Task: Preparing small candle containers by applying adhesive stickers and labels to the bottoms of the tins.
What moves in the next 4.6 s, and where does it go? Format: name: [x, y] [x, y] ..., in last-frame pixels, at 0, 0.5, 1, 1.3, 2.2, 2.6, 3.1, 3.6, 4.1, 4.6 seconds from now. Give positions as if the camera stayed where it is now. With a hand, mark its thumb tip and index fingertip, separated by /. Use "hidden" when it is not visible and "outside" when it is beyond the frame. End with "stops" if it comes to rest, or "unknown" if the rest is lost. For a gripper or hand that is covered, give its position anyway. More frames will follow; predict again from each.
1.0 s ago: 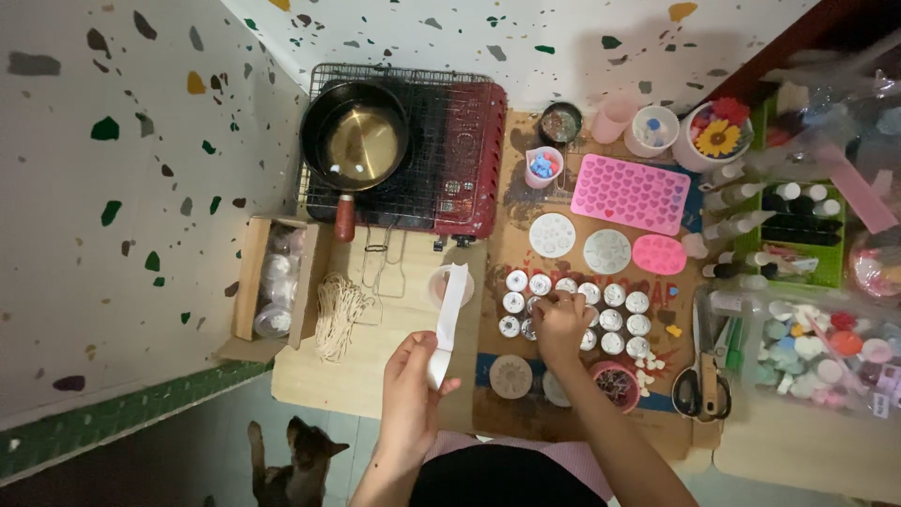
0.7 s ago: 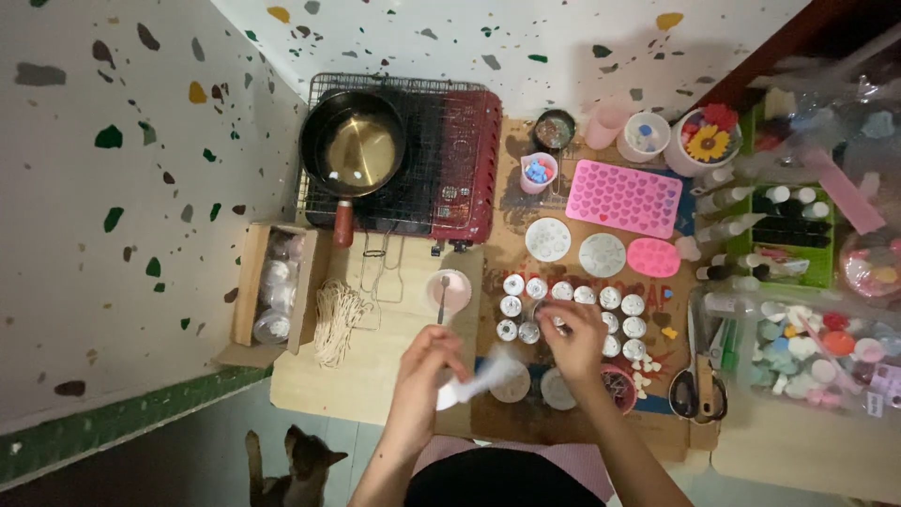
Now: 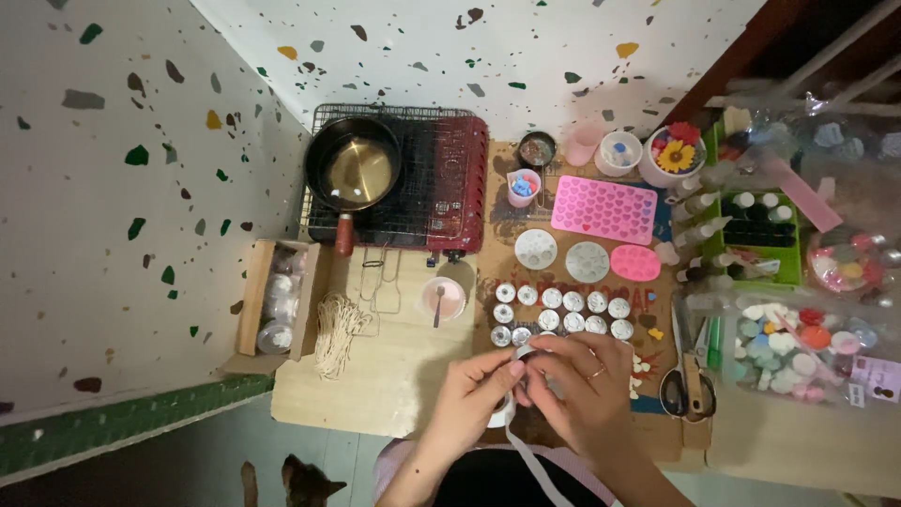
white roll of adhesive sticker tape: [505, 404] [511, 404] [499, 356] [486, 335] [480, 349] [497, 366] [512, 388] [527, 395] [551, 402] [577, 438]
small metal wick tab: hidden hidden hidden hidden hidden hidden hidden hidden [636, 405] [608, 428]
left hand: [519, 369]/[537, 359] [520, 369]/[534, 363] [489, 313]/[505, 310] [482, 334]/[483, 305] [467, 350]/[476, 318] [493, 348]/[499, 332] [510, 365]/[521, 355] [524, 374]/[532, 367] [567, 407]/[559, 383] [574, 404]/[584, 404]
right hand: [532, 372]/[536, 361] [532, 366]/[537, 359] [569, 303]/[567, 297] [536, 317]/[537, 317] [549, 326]/[549, 312] [624, 405]/[625, 393] [602, 399]/[604, 393] [605, 398]/[614, 393] [632, 413]/[631, 407] [610, 440]/[609, 436]

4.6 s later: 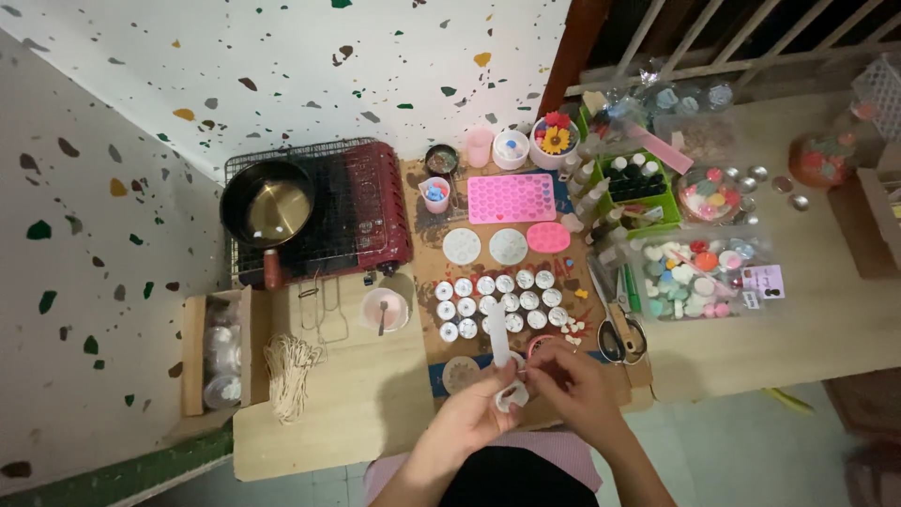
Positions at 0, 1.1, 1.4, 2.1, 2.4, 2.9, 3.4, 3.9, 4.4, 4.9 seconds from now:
white roll of adhesive sticker tape: [510, 390] [493, 378] [485, 378] [484, 373] [483, 375] [479, 374] [484, 374] [485, 375] [477, 362] [474, 368]
small metal wick tab: [527, 368] hidden hidden [515, 380] [516, 369] [508, 365] hidden hidden hidden hidden
left hand: [505, 365]/[515, 364] [504, 402]/[499, 339] [496, 402]/[486, 338] [489, 384]/[485, 338] [494, 387]/[485, 339] [496, 388]/[483, 340] [500, 386]/[485, 342] [506, 385]/[485, 346] [491, 374]/[471, 330] [486, 384]/[469, 330]
right hand: [531, 377]/[529, 374] [547, 383]/[541, 376] [545, 380]/[542, 370] [536, 373]/[529, 366] [527, 373]/[522, 367] [515, 375]/[512, 365] [511, 375]/[516, 363] [510, 373]/[514, 358] [506, 349]/[508, 344] [510, 353]/[505, 361]

